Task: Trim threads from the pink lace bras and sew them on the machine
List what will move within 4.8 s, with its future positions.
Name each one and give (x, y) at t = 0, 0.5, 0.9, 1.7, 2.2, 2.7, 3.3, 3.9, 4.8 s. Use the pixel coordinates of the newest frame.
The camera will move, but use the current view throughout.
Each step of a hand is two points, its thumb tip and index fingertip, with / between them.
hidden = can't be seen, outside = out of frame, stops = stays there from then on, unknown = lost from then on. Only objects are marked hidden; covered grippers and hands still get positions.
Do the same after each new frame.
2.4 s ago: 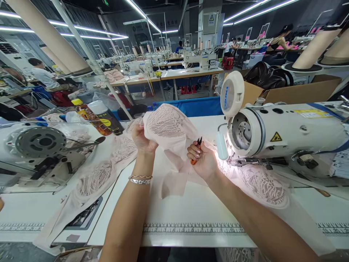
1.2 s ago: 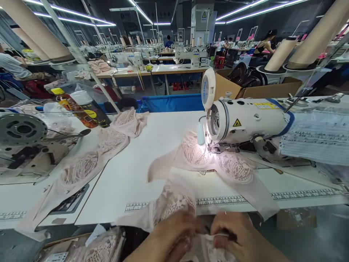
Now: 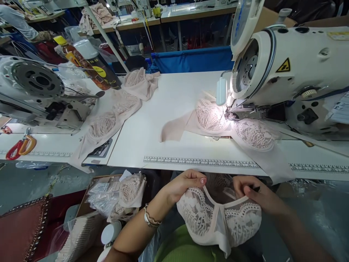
pink lace bra: (219, 218) (232, 208) (222, 200) (219, 197) (220, 192) (224, 196) (224, 196) (225, 195) (224, 198)
orange thread snips: (254, 189) (251, 212) (254, 211) (260, 208) (265, 202) (277, 205) (248, 203) (252, 201) (258, 192)
left hand: (210, 181)/(193, 186) (229, 221)/(227, 202) (216, 201)/(215, 203) (203, 185)/(204, 184) (196, 178)/(196, 181) (198, 181)/(197, 183) (224, 196)/(218, 204) (222, 194)/(216, 202) (232, 191)/(225, 198)
right hand: (243, 189)/(243, 199) (231, 208)/(235, 220) (230, 203)/(225, 204) (242, 202)/(243, 208) (245, 190)/(252, 198) (255, 202)/(258, 211) (230, 198)/(234, 197) (235, 194)/(235, 200) (242, 185)/(239, 194)

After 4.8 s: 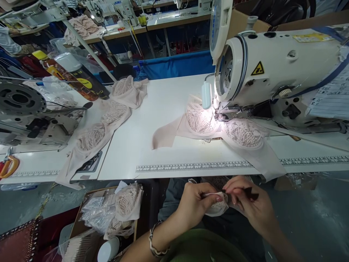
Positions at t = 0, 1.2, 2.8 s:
orange thread snips: (250, 194) (232, 196) hidden
right hand: (234, 187)/(233, 197) (222, 193)/(219, 192) (277, 193)/(275, 198)

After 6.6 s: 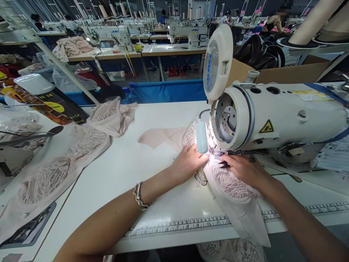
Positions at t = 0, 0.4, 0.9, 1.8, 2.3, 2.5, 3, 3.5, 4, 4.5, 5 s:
pink lace bra: (212, 162) (213, 163) (214, 163) (214, 162) (210, 162) (208, 160) (207, 157) (205, 156) (204, 154) stops
orange thread snips: (226, 165) (226, 163) (227, 163) (229, 169) (229, 169) (228, 169) (233, 167) (232, 175) (234, 177) (232, 178) (231, 175)
left hand: (195, 157)/(204, 159) (201, 168)/(205, 170) (207, 164)/(210, 167) (206, 165)/(205, 173) (198, 157)/(199, 166) (198, 155)/(199, 161) (219, 183)/(217, 173) (212, 176)/(215, 172) (207, 169)/(207, 174) (200, 162)/(201, 167) (209, 177)/(210, 172)
right hand: (230, 163)/(221, 163) (227, 162)/(224, 160) (229, 162)/(221, 158) (236, 167)/(215, 158) (233, 166)/(214, 159) (232, 166)/(214, 160) (231, 165)/(217, 160) (229, 166)/(217, 168) (238, 166)/(215, 165) (238, 169)/(212, 165) (232, 165)/(215, 165)

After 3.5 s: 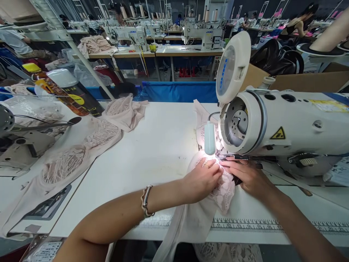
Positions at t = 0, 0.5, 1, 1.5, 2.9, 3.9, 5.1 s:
pink lace bra: (210, 158) (209, 156) (209, 155) (209, 156) (207, 152) (204, 144) (199, 138)
left hand: (216, 179)/(220, 175) (211, 171)/(211, 176) (205, 163)/(206, 168) (212, 178)/(215, 174) (211, 167)/(210, 172) (209, 166)/(208, 169) (208, 165)/(218, 165)
right hand: (234, 170)/(222, 171) (243, 171)/(220, 168) (244, 174)/(217, 167) (238, 170)/(220, 168) (240, 171)/(221, 169) (241, 173)/(221, 172) (244, 173)/(224, 171)

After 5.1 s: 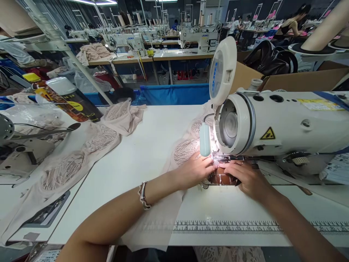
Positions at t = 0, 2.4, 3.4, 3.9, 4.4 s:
pink lace bra: (196, 140) (190, 128) stops
pink lace bra: (85, 154) (157, 204) (196, 215) (198, 209) (201, 210)
orange thread snips: (238, 182) (241, 180) (236, 245) (223, 228) (218, 217)
left hand: (206, 167)/(216, 166) (151, 237)/(155, 241) (166, 231)/(169, 236) unknown
right hand: (242, 173)/(222, 172) (227, 178)/(219, 178) (219, 242)/(224, 260) (215, 221)/(219, 237) (204, 205)/(212, 226)

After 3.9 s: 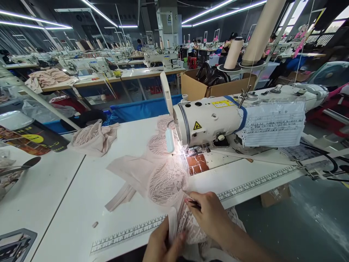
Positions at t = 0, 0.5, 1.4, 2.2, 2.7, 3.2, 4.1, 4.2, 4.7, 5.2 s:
pink lace bra: (180, 202) (182, 202) (209, 186) (207, 189) (209, 193) (210, 194) (207, 190) (205, 185) (197, 182) (200, 180)
orange thread snips: (196, 205) (191, 198) (213, 177) (196, 165) (192, 169) (192, 168) (194, 168) (192, 166) (200, 174) (205, 172)
right hand: (190, 203)/(194, 213) (179, 193)/(188, 207) (215, 177)/(218, 183) (195, 162)/(196, 165) (196, 164)/(187, 160) (197, 163)/(188, 158) (202, 163)/(189, 160) (200, 162)/(189, 160) (197, 170)/(199, 173) (209, 169)/(194, 163)

